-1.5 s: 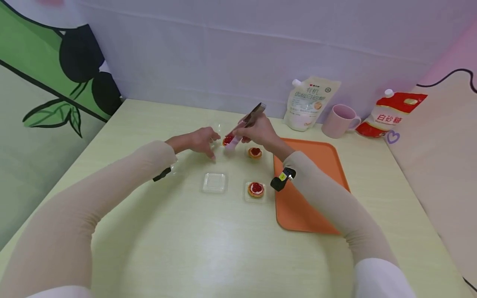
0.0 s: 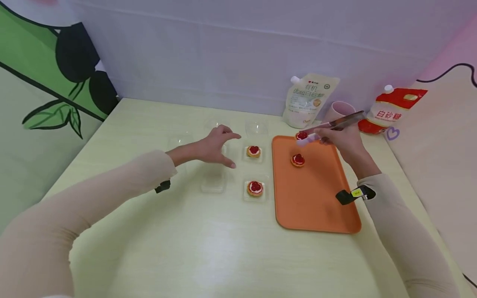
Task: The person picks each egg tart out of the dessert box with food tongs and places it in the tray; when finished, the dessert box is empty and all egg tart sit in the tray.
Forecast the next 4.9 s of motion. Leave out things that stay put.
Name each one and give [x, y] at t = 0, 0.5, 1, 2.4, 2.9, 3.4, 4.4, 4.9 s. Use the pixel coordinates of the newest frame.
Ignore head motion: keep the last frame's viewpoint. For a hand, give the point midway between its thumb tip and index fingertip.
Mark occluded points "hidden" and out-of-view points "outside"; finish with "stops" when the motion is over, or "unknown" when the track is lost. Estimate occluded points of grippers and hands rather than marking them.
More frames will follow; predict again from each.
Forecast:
metal tongs with pink tips: [333, 126] [349, 139] [343, 148] [345, 149] [333, 145] [299, 159] [276, 167] [275, 168]
egg tart with red topping: [302, 137] [317, 148] [313, 156] [313, 159] stops
left hand: [231, 151] [251, 176] [254, 188] [251, 187] stops
right hand: [311, 127] [327, 137] [323, 146] [324, 145] [309, 146] [278, 162] [257, 175] [258, 176]

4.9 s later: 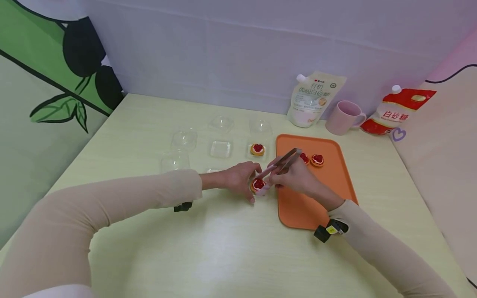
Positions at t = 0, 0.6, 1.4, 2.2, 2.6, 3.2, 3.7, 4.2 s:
metal tongs with pink tips: [279, 167] [293, 159] [329, 149] [347, 161] [347, 163] [350, 162] [356, 156] [349, 143]
egg tart with red topping: [259, 185] [268, 176] [301, 160] [318, 172] stops
left hand: [251, 187] [251, 187] [251, 186] [251, 186] [250, 186] [250, 186] [253, 181] [248, 151]
right hand: [261, 174] [273, 165] [308, 151] [325, 161] [327, 163] [329, 161] [332, 155] [324, 142]

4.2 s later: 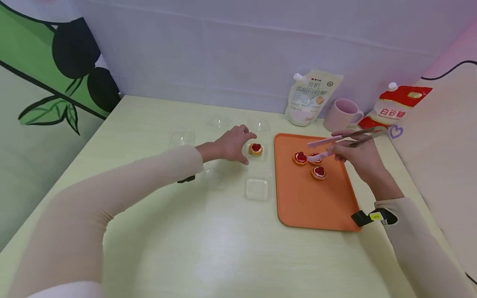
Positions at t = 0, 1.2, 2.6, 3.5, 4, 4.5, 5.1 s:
metal tongs with pink tips: [347, 142] [291, 128] [269, 131] [276, 129] [293, 127] [315, 139] [328, 154]
egg tart with red topping: [256, 149] [256, 149] [254, 148] [258, 146] [272, 145] [292, 155] [303, 170]
right hand: [322, 141] [270, 131] [254, 137] [260, 133] [275, 133] [294, 142] [306, 157]

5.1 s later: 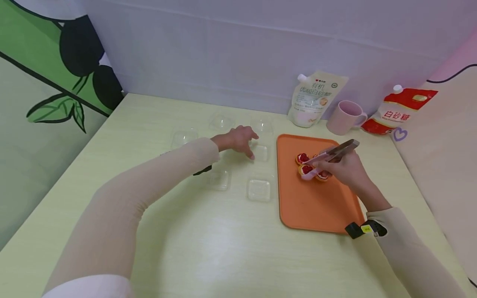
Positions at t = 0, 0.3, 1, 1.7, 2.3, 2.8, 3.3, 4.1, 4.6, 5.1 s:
metal tongs with pink tips: [332, 156] [330, 158] [330, 158] [337, 153] [338, 151] [331, 148] [310, 149] [312, 146] [327, 145] [349, 150]
right hand: [309, 158] [309, 160] [309, 161] [315, 156] [316, 149] [311, 143] [299, 150] [302, 147] [315, 146] [341, 144]

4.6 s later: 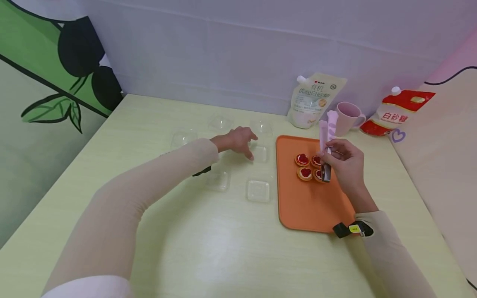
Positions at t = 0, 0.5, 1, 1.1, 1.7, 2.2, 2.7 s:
metal tongs with pink tips: [327, 146] [349, 150] [363, 168] [366, 170] [372, 172] stops
right hand: [315, 146] [341, 145] [352, 162] [355, 165] [361, 169] [364, 170] [365, 170]

